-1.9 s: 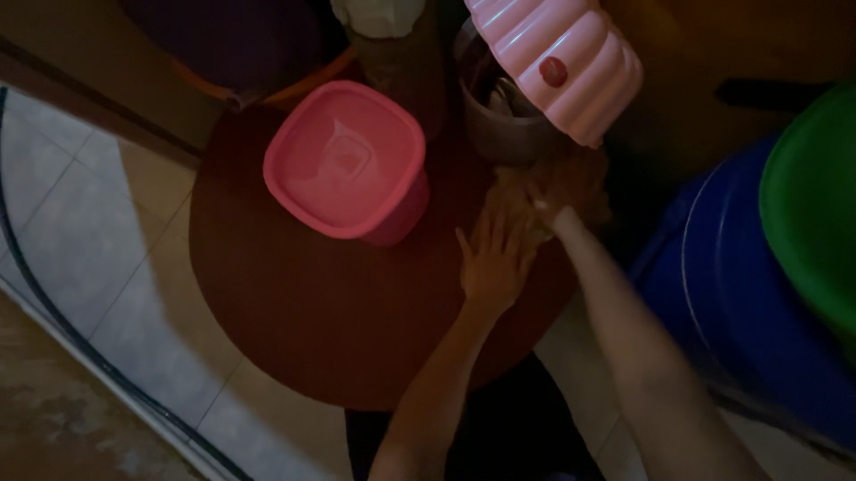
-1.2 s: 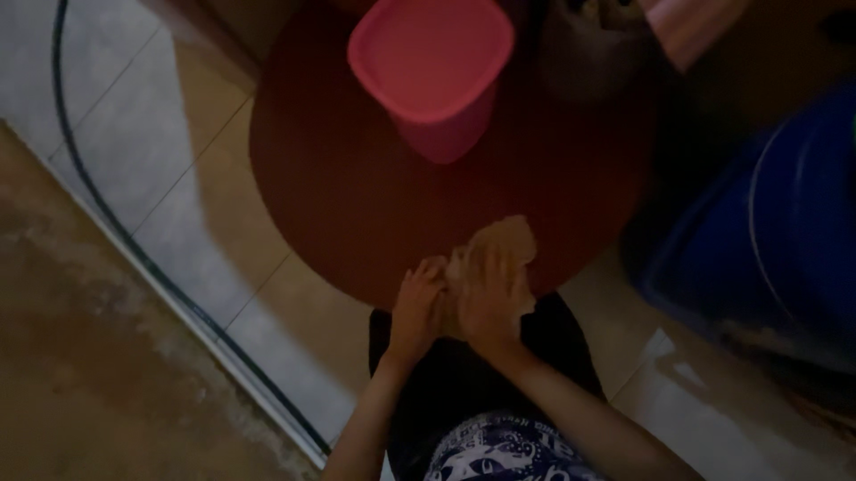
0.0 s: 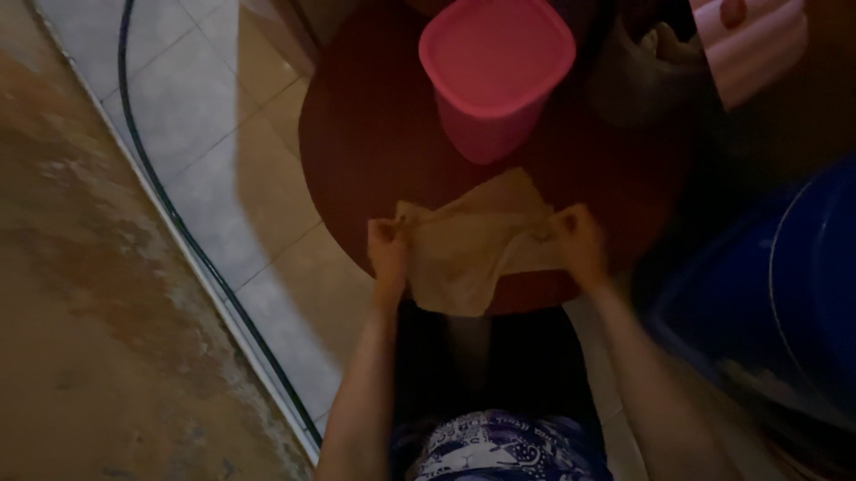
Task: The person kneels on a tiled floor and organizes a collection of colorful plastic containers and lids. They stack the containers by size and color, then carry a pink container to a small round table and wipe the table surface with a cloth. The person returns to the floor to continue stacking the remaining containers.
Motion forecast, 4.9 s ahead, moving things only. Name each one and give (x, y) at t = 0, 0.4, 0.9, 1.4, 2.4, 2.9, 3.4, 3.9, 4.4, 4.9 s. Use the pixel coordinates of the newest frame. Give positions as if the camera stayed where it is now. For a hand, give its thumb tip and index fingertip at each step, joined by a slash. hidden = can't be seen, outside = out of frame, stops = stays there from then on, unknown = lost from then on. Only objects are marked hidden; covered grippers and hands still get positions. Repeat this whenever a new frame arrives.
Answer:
tan cleaning cloth: (476, 243) (486, 241) (495, 229) (498, 246) (486, 217) (488, 214) (485, 206) (482, 206) (443, 207) (438, 213)
left hand: (406, 223)/(400, 225) (430, 219)/(413, 191) (510, 261)/(499, 245) (421, 235)/(419, 233) (404, 220)/(407, 202) (402, 199)/(399, 188) (475, 244)/(467, 218) (492, 243)/(482, 208) (414, 206)/(419, 201) (413, 229)/(405, 209)
right hand: (554, 219)/(560, 219) (548, 236)/(565, 229) (562, 218)/(567, 214) (555, 193)/(559, 191) (566, 199)/(570, 189) (562, 178)/(569, 166) (578, 231)/(583, 231) (550, 213)/(563, 213) (428, 231)/(432, 214) (424, 195)/(418, 168)

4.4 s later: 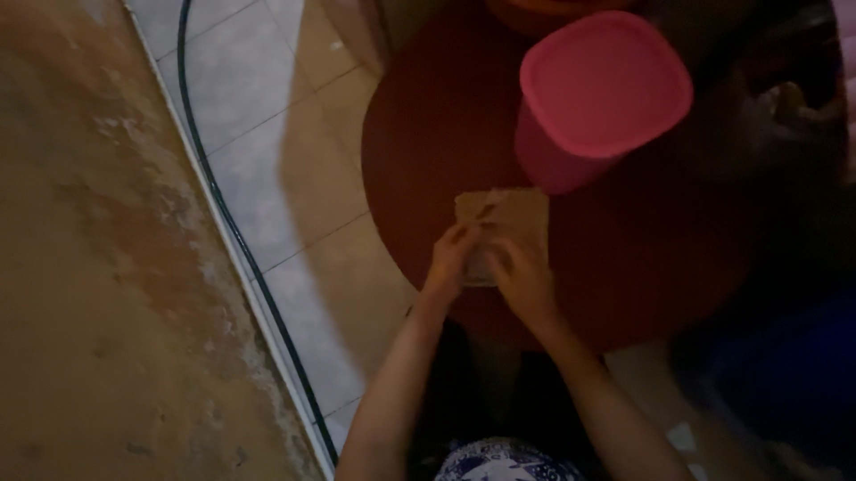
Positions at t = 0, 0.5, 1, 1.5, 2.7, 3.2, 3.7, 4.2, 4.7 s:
tan cleaning cloth: (506, 232) (498, 238) (500, 236) (628, 252) (714, 240) stops
tall pink lidded container: (601, 99) (601, 99) (601, 99) (601, 99) (601, 99) (522, 74) (457, 14) (452, 5) (451, 20)
left hand: (477, 227)/(478, 221) (470, 250)/(463, 226) (475, 246)/(447, 227) (603, 267)/(591, 259) (554, 220)/(545, 206) (465, 125)/(464, 108) (387, 40)/(404, 39) (397, 61)/(396, 51) (486, 184)/(480, 162)
right hand: (490, 256)/(496, 239) (491, 219)/(488, 189) (515, 227)/(527, 211) (674, 244)/(679, 232) (659, 179)/(662, 162) (582, 124)/(572, 114) (484, 92)/(498, 78) (468, 99)/(489, 80) (500, 200)/(508, 180)

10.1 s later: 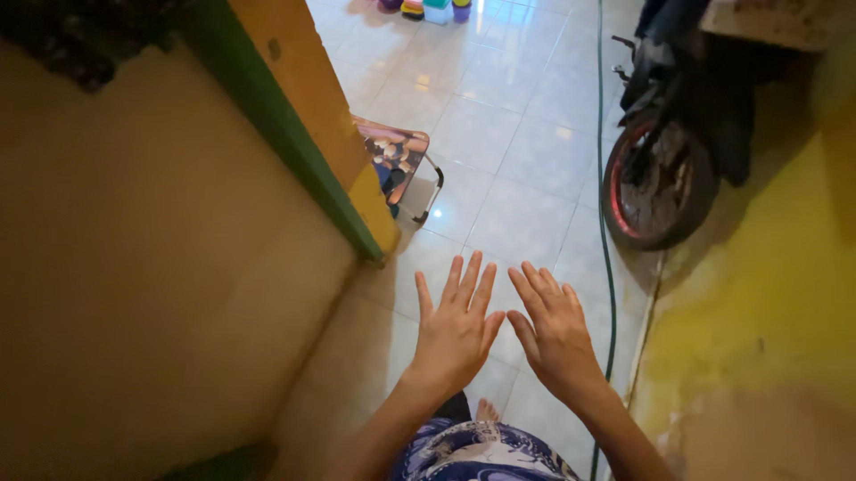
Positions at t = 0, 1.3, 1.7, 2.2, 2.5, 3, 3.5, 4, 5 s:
left hand: (502, 316)/(491, 265) outside outside outside outside outside outside outside outside
right hand: (511, 315)/(515, 271) outside outside outside outside outside outside outside outside

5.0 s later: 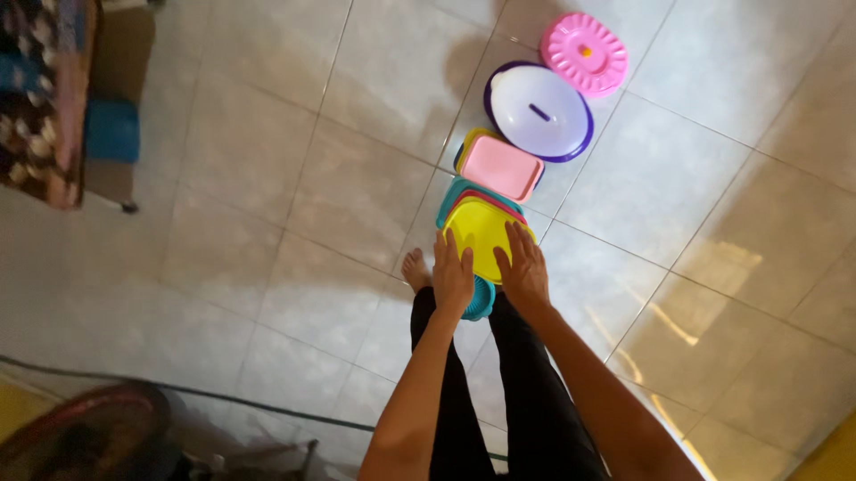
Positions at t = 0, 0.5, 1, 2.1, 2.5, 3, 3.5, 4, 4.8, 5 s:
stacked yellow and red containers: (487, 238) (487, 238) (492, 235) (585, 240) (566, 227) (568, 217) stops
dark teal lidded container: (457, 198) (457, 198) (457, 198) (457, 198) (457, 198) (457, 198) (475, 215) (478, 210) (574, 222) (575, 219)
left hand: (468, 250)/(448, 231) (440, 250)/(454, 239) (442, 251)/(456, 234) (548, 239)/(556, 228) (532, 235)/(543, 223) (525, 242)/(523, 241) (476, 227)/(461, 243) (476, 225)/(458, 240) (564, 248)/(548, 247) (565, 246)/(553, 243)
right hand: (498, 251)/(511, 225) (509, 208)/(510, 193) (495, 195)/(490, 202) (599, 208)/(587, 207) (575, 194)/(568, 196) (566, 184)/(559, 179) (494, 201)/(493, 185) (502, 193)/(499, 185) (602, 203)/(599, 192) (606, 203)/(601, 193)

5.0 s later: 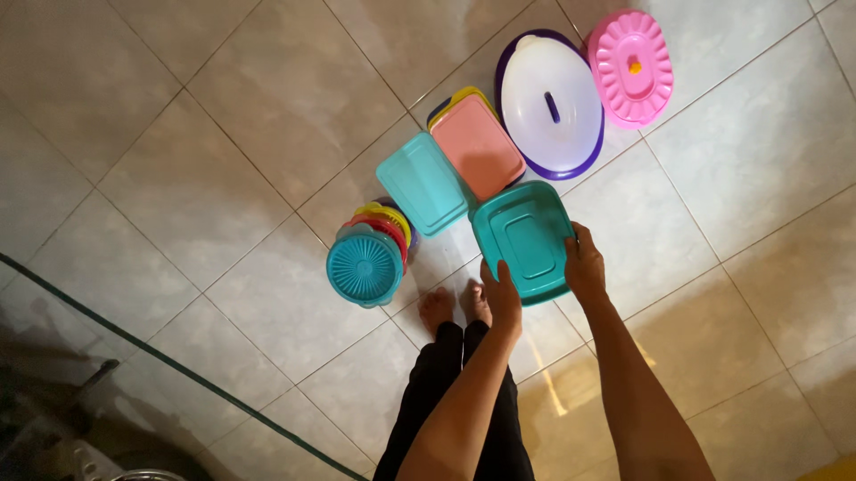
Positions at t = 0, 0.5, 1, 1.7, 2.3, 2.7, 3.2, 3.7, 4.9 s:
light turquoise rectangular container: (423, 183) (423, 183) (423, 183) (423, 184) (414, 181) (412, 176) (395, 158) (245, 352) hidden
left hand: (503, 266)/(490, 257) (452, 246)/(442, 240) (422, 228)/(415, 224) (413, 230)/(409, 230) (406, 220)/(391, 222) (403, 190)/(384, 193) (379, 172)/(349, 177) (109, 420)/(40, 346) unknown
right hand: (571, 239)/(571, 225) (539, 217)/(546, 195) (444, 214)/(450, 199) (440, 225)/(445, 222) (444, 200)/(450, 180) (445, 185)/(451, 163) (438, 171)/(450, 145) (402, 398)/(409, 292) unknown

